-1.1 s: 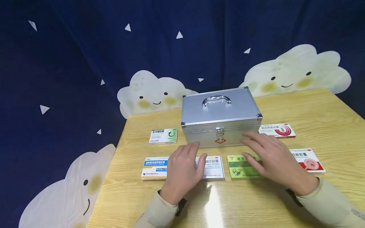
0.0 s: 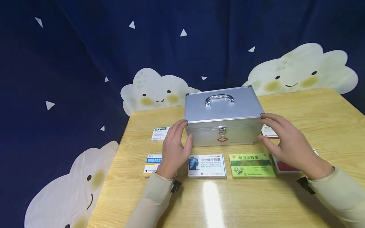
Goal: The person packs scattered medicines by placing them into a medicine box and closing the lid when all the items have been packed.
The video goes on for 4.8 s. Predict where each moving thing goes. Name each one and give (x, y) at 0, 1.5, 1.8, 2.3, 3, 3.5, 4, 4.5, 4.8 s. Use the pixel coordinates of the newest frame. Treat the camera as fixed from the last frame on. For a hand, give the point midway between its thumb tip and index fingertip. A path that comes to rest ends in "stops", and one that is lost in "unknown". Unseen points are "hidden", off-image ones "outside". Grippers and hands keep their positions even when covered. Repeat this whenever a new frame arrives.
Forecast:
left hand: (191, 128) (190, 122) (190, 122) (191, 122) (190, 116) (189, 113) (189, 108) (188, 104) (187, 101)
right hand: (261, 129) (262, 119) (262, 119) (262, 119) (261, 113) (262, 107) (263, 101) (263, 97) (262, 93)

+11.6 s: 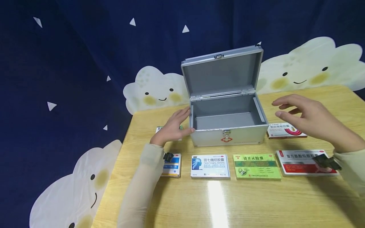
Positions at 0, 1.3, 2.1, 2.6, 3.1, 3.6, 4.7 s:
small white medicine carton with magenta arcs: (286, 130) (286, 130) (286, 130) (284, 130) (285, 127) (291, 118) (288, 110)
right hand: (275, 110) (288, 113) (284, 130) (284, 131) (287, 130) (296, 120) (292, 111)

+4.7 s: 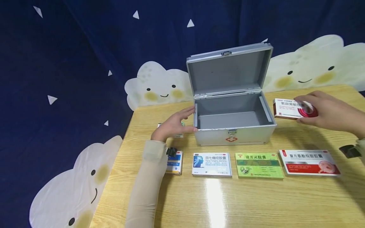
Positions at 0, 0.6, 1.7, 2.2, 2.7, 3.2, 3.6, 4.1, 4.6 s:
small white medicine carton with magenta arcs: (295, 109) (280, 104) (249, 98) (242, 98) (230, 101) (221, 101) (219, 102) (220, 106) (222, 108)
right hand: (298, 111) (281, 106) (251, 99) (244, 99) (235, 102) (226, 101) (223, 103) (224, 106) (226, 110)

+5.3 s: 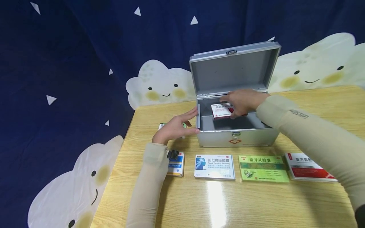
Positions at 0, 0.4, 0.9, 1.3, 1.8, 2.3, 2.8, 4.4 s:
small white medicine carton with magenta arcs: (226, 110) (227, 113) (230, 117) (235, 120) (240, 119) (242, 119) (243, 119) (246, 119)
right hand: (227, 109) (228, 113) (233, 116) (239, 120) (247, 120) (248, 117) (237, 120) unknown

